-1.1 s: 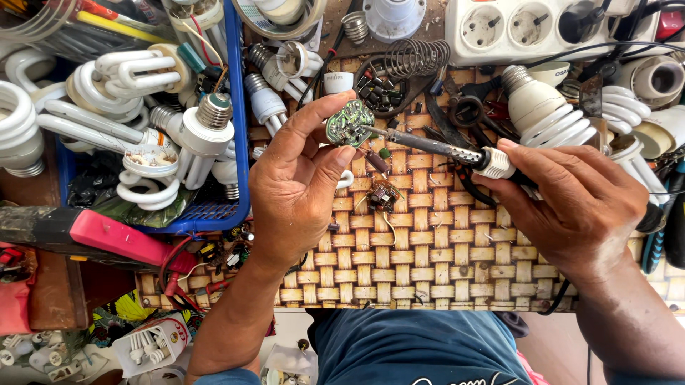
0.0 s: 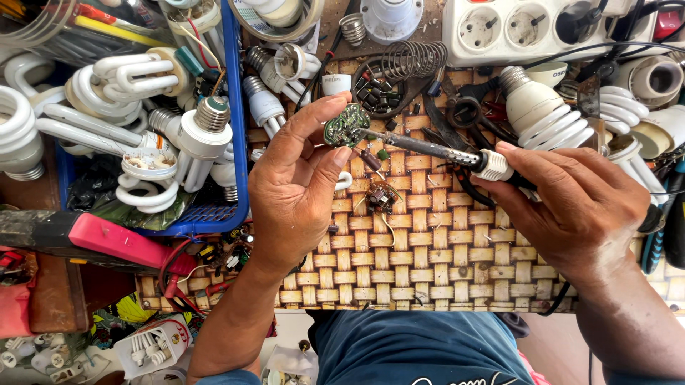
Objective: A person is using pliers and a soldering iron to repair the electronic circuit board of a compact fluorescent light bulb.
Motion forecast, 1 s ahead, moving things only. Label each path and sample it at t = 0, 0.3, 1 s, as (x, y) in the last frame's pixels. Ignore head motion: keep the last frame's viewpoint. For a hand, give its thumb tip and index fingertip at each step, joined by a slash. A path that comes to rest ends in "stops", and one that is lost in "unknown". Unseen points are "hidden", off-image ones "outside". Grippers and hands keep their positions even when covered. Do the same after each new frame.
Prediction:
small round green circuit board: (347, 126) (346, 127) (330, 125)
soldering iron with white collar: (481, 163) (482, 163) (480, 148)
left hand: (345, 150)/(337, 108) (345, 150)/(337, 108) (343, 151)/(317, 100)

